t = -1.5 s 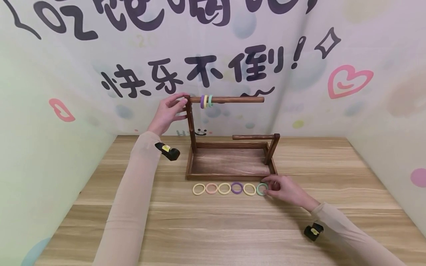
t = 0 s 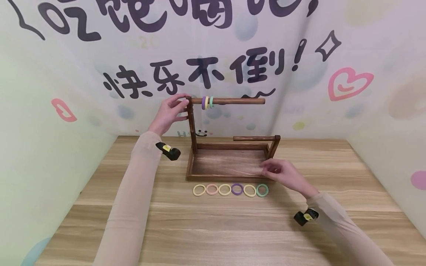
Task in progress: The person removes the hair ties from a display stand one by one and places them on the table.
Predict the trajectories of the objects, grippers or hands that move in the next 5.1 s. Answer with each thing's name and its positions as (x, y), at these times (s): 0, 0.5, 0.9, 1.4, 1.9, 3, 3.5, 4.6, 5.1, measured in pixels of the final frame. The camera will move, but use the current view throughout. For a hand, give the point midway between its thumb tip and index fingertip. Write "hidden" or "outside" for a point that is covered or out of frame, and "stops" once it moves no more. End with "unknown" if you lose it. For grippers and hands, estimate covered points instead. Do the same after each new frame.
mint green hair tie: (212, 102) (212, 102) (212, 102) (212, 102) (212, 102) (212, 102) (211, 102) (214, 98) (219, 98)
right hand: (261, 170) (254, 163) (250, 155) (242, 143) (235, 127) (214, 99) (210, 96) (212, 98) (217, 97)

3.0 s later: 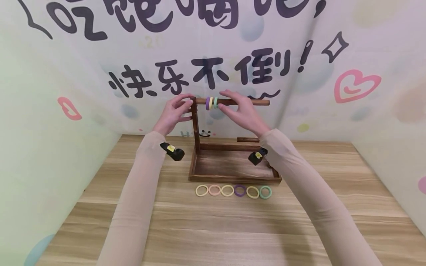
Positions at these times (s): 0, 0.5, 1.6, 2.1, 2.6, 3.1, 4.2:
mint green hair tie: (216, 103) (216, 102) (218, 99) (224, 98) (229, 98) (236, 98) (257, 98)
right hand: (219, 99) (215, 97) (216, 98) (221, 98) (227, 98) (234, 98) (254, 97)

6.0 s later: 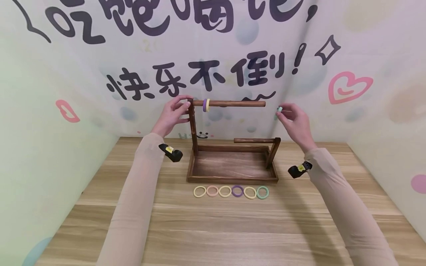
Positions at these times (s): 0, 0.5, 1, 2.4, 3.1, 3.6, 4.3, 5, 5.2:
mint green hair tie: (280, 110) (284, 120) (289, 132) (288, 159) (281, 177) (280, 183) (275, 190) stops
right hand: (277, 110) (283, 119) (288, 130) (286, 159) (281, 177) (280, 182) (277, 188) stops

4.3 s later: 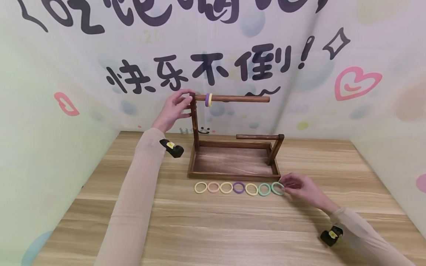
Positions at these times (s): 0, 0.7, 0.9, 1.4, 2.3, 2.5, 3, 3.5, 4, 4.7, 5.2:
right hand: (279, 186) (279, 190) (279, 189) (283, 181) (286, 160) (287, 157) (284, 144) (276, 133) (267, 120) (249, 107) (237, 102)

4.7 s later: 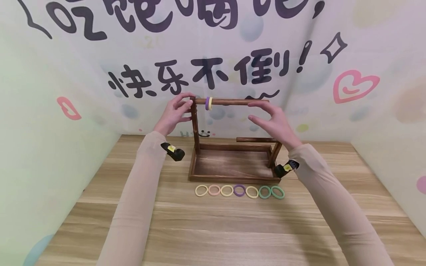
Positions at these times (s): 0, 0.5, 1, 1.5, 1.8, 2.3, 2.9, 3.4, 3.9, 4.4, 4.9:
pale yellow hair tie: (210, 103) (210, 103) (210, 103) (210, 103) (210, 103) (211, 101) (212, 101) (216, 101) (222, 101) (228, 101) (236, 101)
right hand: (248, 110) (236, 105) (224, 101) (216, 101) (211, 100) (209, 101) (209, 101) (214, 101) (220, 100) (226, 100) (233, 100)

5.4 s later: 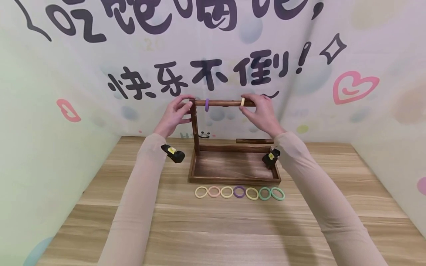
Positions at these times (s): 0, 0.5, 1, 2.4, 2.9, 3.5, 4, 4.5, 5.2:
pale yellow hair tie: (242, 103) (251, 102) (260, 103) (280, 109) (289, 115) (294, 126) (295, 140) (298, 150) (297, 170)
right hand: (240, 102) (248, 101) (257, 102) (278, 107) (287, 112) (293, 124) (294, 139) (297, 149) (297, 169)

